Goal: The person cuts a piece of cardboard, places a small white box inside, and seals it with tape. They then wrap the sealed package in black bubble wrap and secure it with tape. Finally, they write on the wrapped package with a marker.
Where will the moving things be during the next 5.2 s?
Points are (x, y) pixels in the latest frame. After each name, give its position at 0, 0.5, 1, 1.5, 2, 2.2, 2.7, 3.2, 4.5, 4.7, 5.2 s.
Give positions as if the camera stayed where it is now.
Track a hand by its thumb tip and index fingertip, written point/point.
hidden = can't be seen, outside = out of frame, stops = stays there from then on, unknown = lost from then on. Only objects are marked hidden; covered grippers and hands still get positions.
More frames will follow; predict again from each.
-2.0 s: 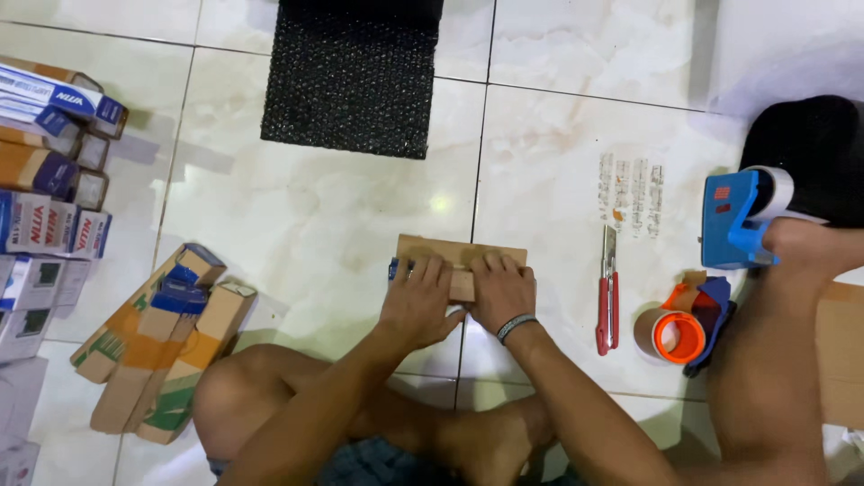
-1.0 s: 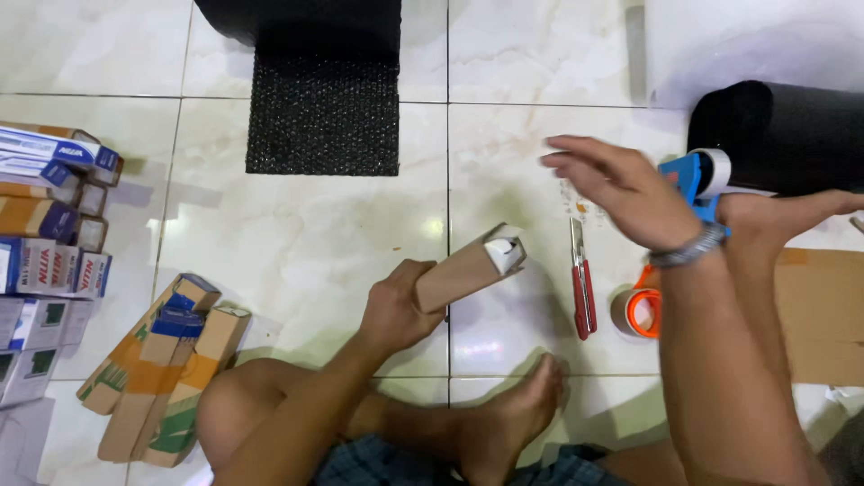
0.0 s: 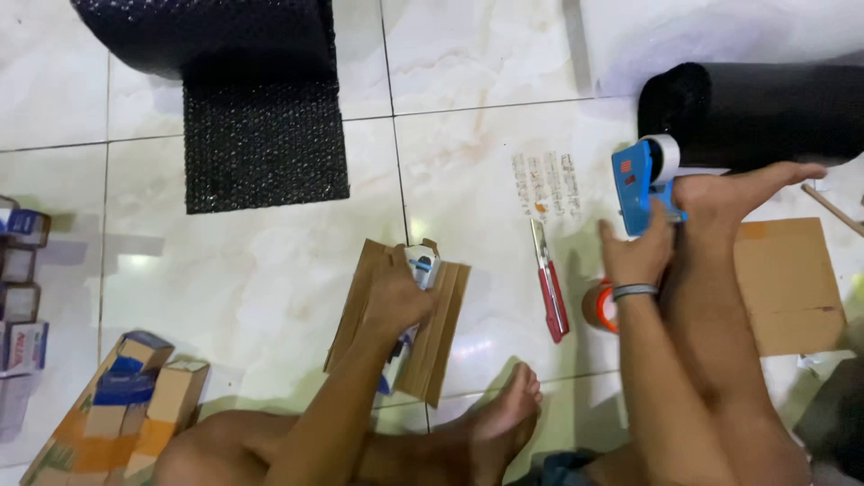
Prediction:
small white and blue product box: (410, 304) (405, 291) (405, 318) (386, 333) (392, 355) (393, 358) (391, 345) (357, 355) (361, 368) stops
blue desktop tape dispenser: (645, 185) (565, 176) (476, 184) (476, 184) (476, 184) (476, 184) (476, 184) (499, 176) (464, 202) stops
left hand: (435, 295)/(403, 253) (423, 309)/(385, 270) (406, 340)/(390, 322) (416, 348)/(368, 303) (408, 374)/(386, 330) (406, 379)/(384, 333) (412, 362)/(385, 325) (360, 364)/(365, 346) (370, 394)/(358, 388) (379, 408)/(364, 399) (368, 399)/(354, 387)
right hand: (600, 229)/(647, 204) (584, 208)/(602, 172) (440, 291)/(436, 278) (406, 320)/(395, 293) (410, 345)/(406, 332) (409, 350)/(412, 337) (405, 329)/(411, 302) (522, 192)/(536, 174) (395, 370)/(400, 369) (385, 380)/(389, 383) (387, 379)/(412, 357)

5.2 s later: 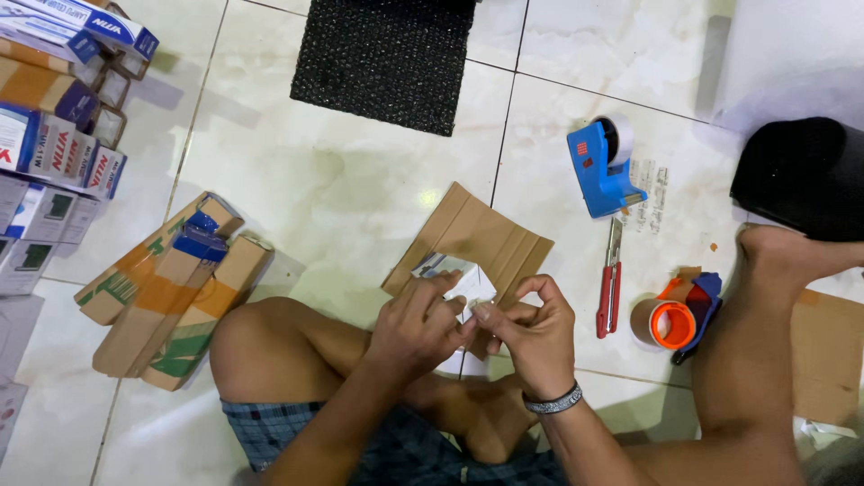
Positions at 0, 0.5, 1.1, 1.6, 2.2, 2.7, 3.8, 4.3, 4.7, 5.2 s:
small white and blue product box: (459, 286) (469, 282) (495, 255) (490, 263) (500, 304) (512, 303) (619, 266) (439, 249) (426, 262) (424, 262)
creased brown cardboard wrapper: (467, 267) (467, 267) (467, 267) (467, 267) (467, 267) (467, 267) (470, 239) (453, 237) stops
left hand: (476, 316)/(457, 303) (502, 301)/(478, 247) (519, 273)/(486, 229) (494, 281)/(481, 238) (519, 339)/(503, 293) (518, 324)/(514, 282) (458, 303)/(468, 293) (444, 284)/(441, 293) (443, 288)/(445, 291) (435, 293)/(445, 298)
right hand: (477, 308)/(503, 296) (487, 281)/(505, 242) (624, 165)/(631, 175) (630, 234)/(630, 238) (524, 304)/(522, 316) (523, 316)/(533, 295) (601, 292)/(625, 257) (467, 271)/(454, 246) (456, 286)/(439, 264) (449, 302)/(432, 264)

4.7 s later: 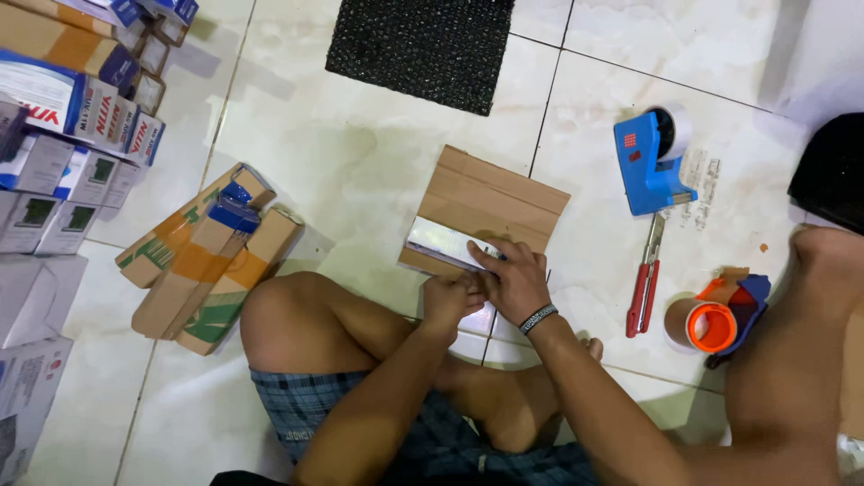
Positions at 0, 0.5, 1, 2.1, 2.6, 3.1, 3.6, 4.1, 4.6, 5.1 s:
small white and blue product box: (455, 247) (453, 246) (476, 231) hidden hidden hidden hidden hidden hidden hidden
creased brown cardboard wrapper: (483, 223) (485, 220) (492, 215) (497, 235) (523, 291) (507, 243) (507, 246) (514, 245) (497, 203) (519, 235)
orange and blue packing tape gun: (715, 316) (715, 316) (715, 316) (715, 316) (715, 316) (701, 318) (558, 233) (536, 282) (520, 202) (540, 250)
left hand: (470, 274)/(472, 278) (462, 279)/(471, 285) (477, 240)/(472, 209) (473, 254)/(475, 229) (503, 263)/(503, 263) (487, 265)/(474, 242) (486, 262)/(477, 243) (501, 258)/(512, 212) (484, 240)/(486, 185) (516, 264)/(493, 232)
right hand: (484, 274)/(469, 250) (476, 289)/(461, 250) (480, 253)/(479, 235) (504, 267)/(511, 224) (525, 308)/(525, 285) (706, 316)/(729, 323) (540, 269)/(554, 224) (525, 305)/(536, 263) (513, 251)/(522, 200) (532, 284)/(538, 240)

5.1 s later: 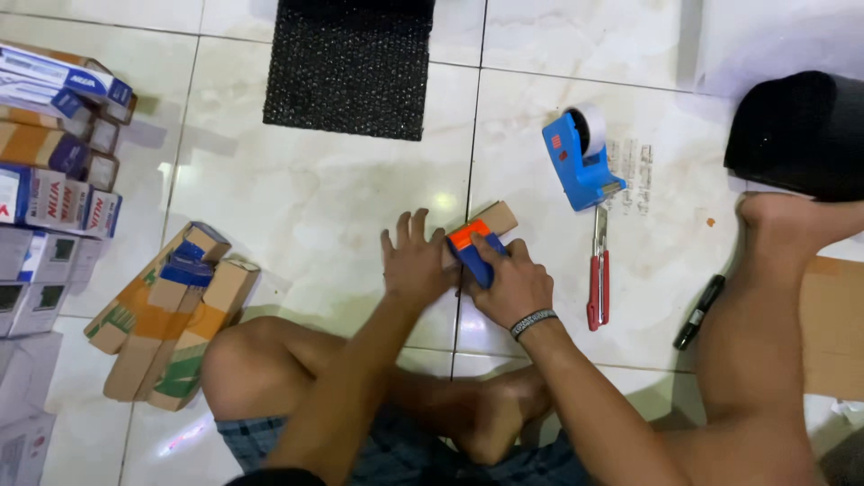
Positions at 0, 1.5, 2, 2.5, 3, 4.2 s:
creased brown cardboard wrapper: (459, 240) (486, 275) (486, 283) (494, 260) (424, 93) (442, 306)
blue desktop tape dispenser: (579, 159) (581, 147) (651, 138) stops
orange and blue packing tape gun: (477, 251) (680, 260) stops
large black bubble wrap roll: hidden outside outside (407, 38) (462, 29) hidden
black bubble wrap sheet: (347, 73) (347, 73) (345, 74) (410, 219) (436, 237) (438, 226)
left hand: (461, 268)/(437, 242) (516, 309)/(484, 254) (428, 134)/(399, 95) (482, 323)/(470, 273) (451, 327)/(448, 315) (438, 344)/(437, 346)
right hand: (473, 285)/(475, 242) (566, 189)/(631, 141) (549, 228)/(579, 165) (507, 299)/(501, 240) (455, 145)/(444, 73) (439, 322)/(421, 310)

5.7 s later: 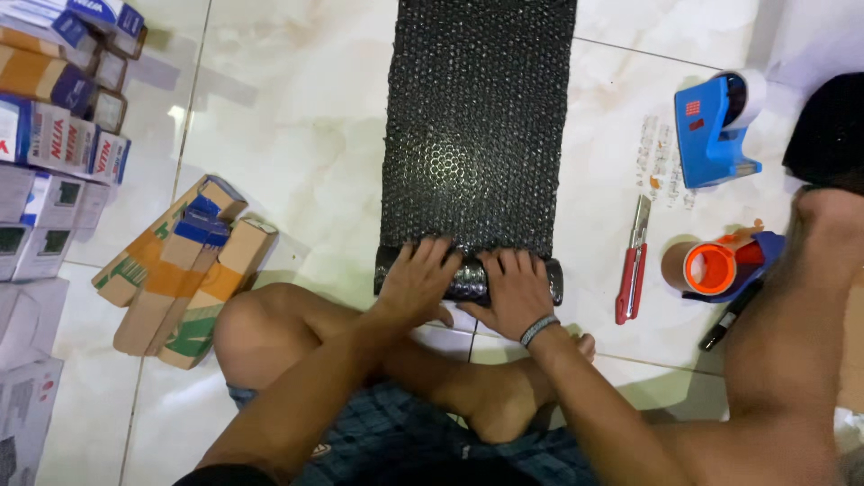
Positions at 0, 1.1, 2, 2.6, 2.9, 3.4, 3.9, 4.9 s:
black bubble wrap sheet: (468, 270) (477, 176) (482, 239) (492, 162) (486, 237) (486, 245) (474, 240) (490, 245)
left hand: (447, 321)/(455, 256) (466, 198)/(476, 151) (494, 248)/(480, 192) (489, 185)/(502, 112) (560, 40)/outside (406, 189)/(388, 143) (411, 206)/(419, 165) (409, 203)/(418, 168)
right hand: (463, 307)/(479, 255) (482, 206)/(485, 163) (466, 211)/(492, 197) (496, 202)/(499, 139) (486, 259)/(488, 208) (615, 278)/(646, 265) (469, 199)/(448, 188) (602, 230)/(580, 224)

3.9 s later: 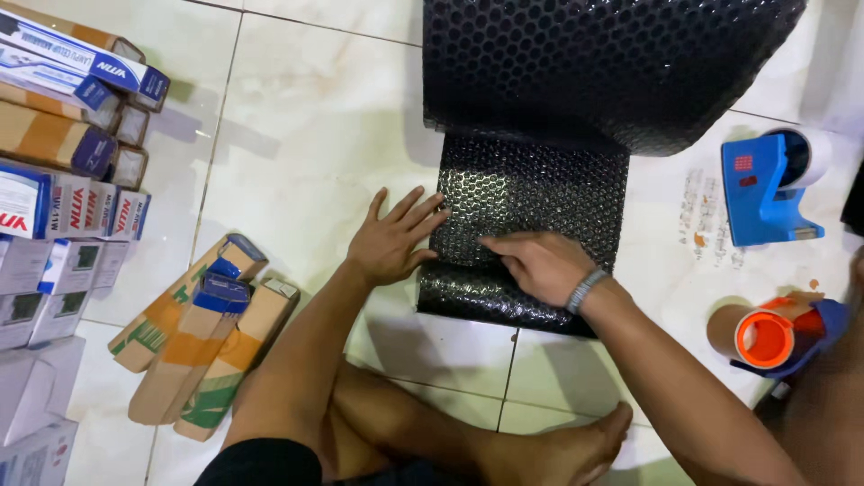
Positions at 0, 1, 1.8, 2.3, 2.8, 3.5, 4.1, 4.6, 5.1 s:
blue desktop tape dispenser: (769, 188) (769, 188) (769, 188) (769, 188) (778, 185) (735, 171) (728, 178) stops
orange and blue packing tape gun: (774, 335) (774, 335) (774, 335) (774, 335) (774, 335) (774, 335) (774, 335) (774, 335) (787, 320)
large black bubble wrap roll: (601, 68) (601, 68) (582, 51) (570, 41) stops
black bubble wrap sheet: (506, 294) (524, 300) (512, 340) (507, 336) (531, 256) (534, 264) (536, 265) (486, 268) (489, 272)
right hand: (505, 258)/(481, 242) (645, 286)/(618, 274) (501, 373)/(513, 312) (507, 361)/(519, 307) (748, 218)/(807, 203) (757, 203)/(765, 205) (569, 269)/(577, 268) (784, 336)/(857, 340) (761, 323)/(793, 323)

